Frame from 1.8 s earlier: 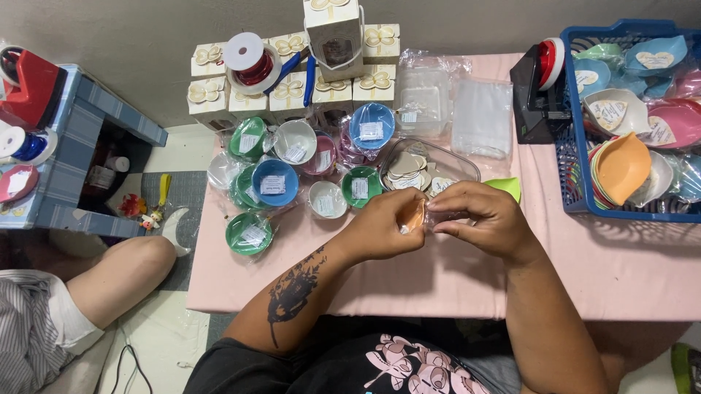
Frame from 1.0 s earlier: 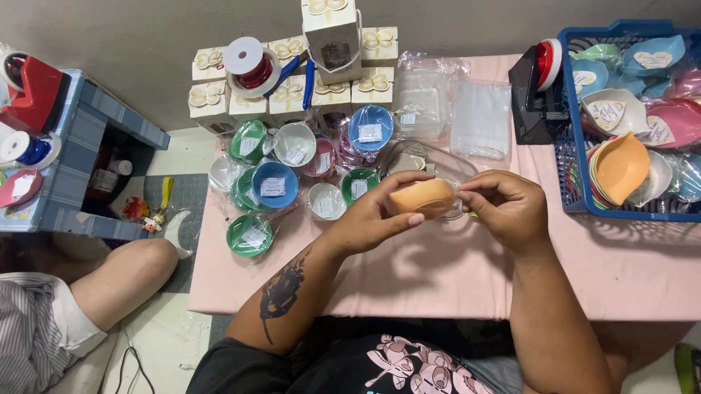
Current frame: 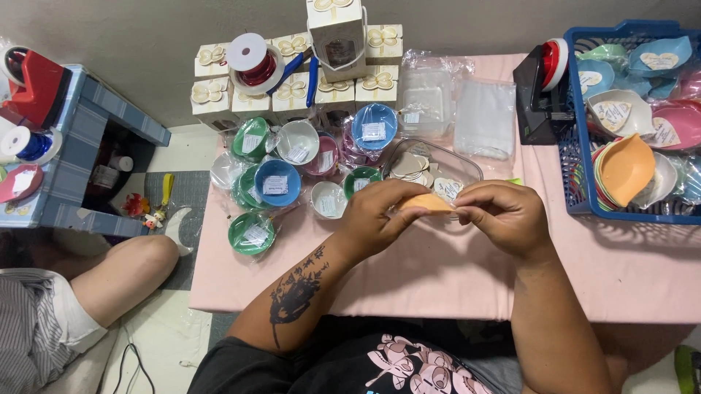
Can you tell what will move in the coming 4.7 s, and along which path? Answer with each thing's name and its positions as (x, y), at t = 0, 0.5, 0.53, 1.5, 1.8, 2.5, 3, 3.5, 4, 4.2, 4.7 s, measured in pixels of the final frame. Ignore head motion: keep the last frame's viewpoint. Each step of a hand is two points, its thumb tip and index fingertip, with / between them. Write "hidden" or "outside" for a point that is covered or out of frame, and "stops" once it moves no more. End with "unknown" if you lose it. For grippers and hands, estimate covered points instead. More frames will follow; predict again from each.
orange leaf-shaped dish with heart tag in clear bag: (425, 205) (418, 246) (415, 248) (412, 259) (407, 246) (411, 246) (411, 246) (418, 244) (419, 236) stops
small red twist tie: hidden hidden hidden hidden hidden hidden hidden (481, 206) (442, 207) (441, 207) hidden
left hand: (429, 212)/(429, 191) (438, 232)/(442, 216) (437, 230)/(440, 218) (440, 226)/(442, 236) (430, 210)/(430, 221) (434, 213)/(435, 218) (435, 215)/(436, 219) (434, 214)/(439, 220) (433, 208)/(438, 212) stops
right hand: (456, 208)/(458, 204) (438, 219)/(435, 219) (438, 219)/(434, 219) (452, 222)/(449, 228) (499, 187)/(494, 180) (492, 203)/(489, 198) (494, 200)/(493, 195) (492, 209)/(487, 211) (448, 209)/(445, 212) (445, 207)/(444, 208) (441, 208)/(444, 202)

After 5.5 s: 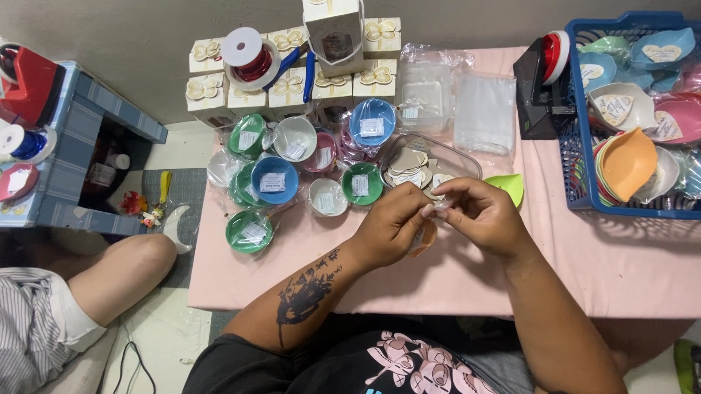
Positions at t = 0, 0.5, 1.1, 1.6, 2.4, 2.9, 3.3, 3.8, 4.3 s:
orange leaf-shaped dish with heart tag in clear bag: (423, 236) (424, 232) hidden hidden (416, 236) (411, 245) stops
left hand: (428, 206)/(434, 215) (428, 209)/(432, 215) (424, 202)/(427, 208) (429, 201)/(437, 201) (429, 205)/(434, 199) (430, 209)/(434, 204) (433, 216)/(435, 209) (432, 219)/(433, 211) (433, 216)/(432, 205)
right hand: (434, 214)/(435, 190) (434, 212)/(435, 199) (433, 199)/(433, 198) (443, 199)/(444, 199) (438, 202)/(443, 201) (441, 208)/(441, 202) (442, 213)/(442, 201) (439, 213)/(442, 203) (438, 209)/(440, 205)

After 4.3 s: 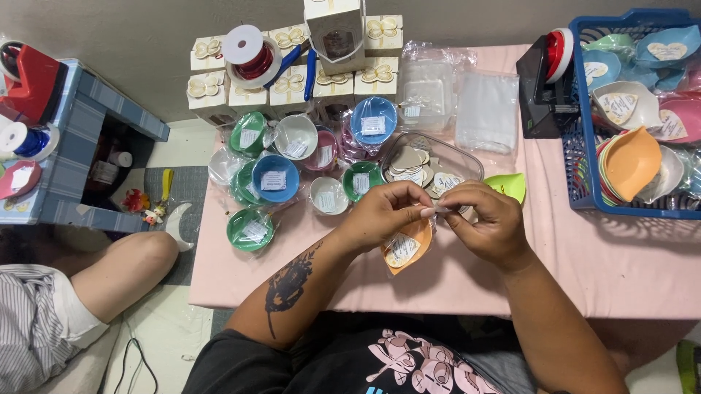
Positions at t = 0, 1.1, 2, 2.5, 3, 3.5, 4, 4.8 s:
orange leaf-shaped dish with heart tag in clear bag: (406, 244) hidden (419, 219) (429, 217) (530, 179) outside stops
left hand: (433, 215)/(433, 204) (433, 202)/(435, 192) (426, 201)/(432, 196) (420, 199)/(418, 182) (408, 194)/(412, 176) (411, 193)/(417, 181) (426, 207)/(432, 204) (433, 212)/(434, 212)
right hand: (438, 208)/(441, 204) (440, 203)/(439, 204) (437, 200)/(438, 188) (452, 190)/(451, 191) (584, 151)/(589, 143) outside (493, 247)/(490, 243) (491, 243)/(492, 240)

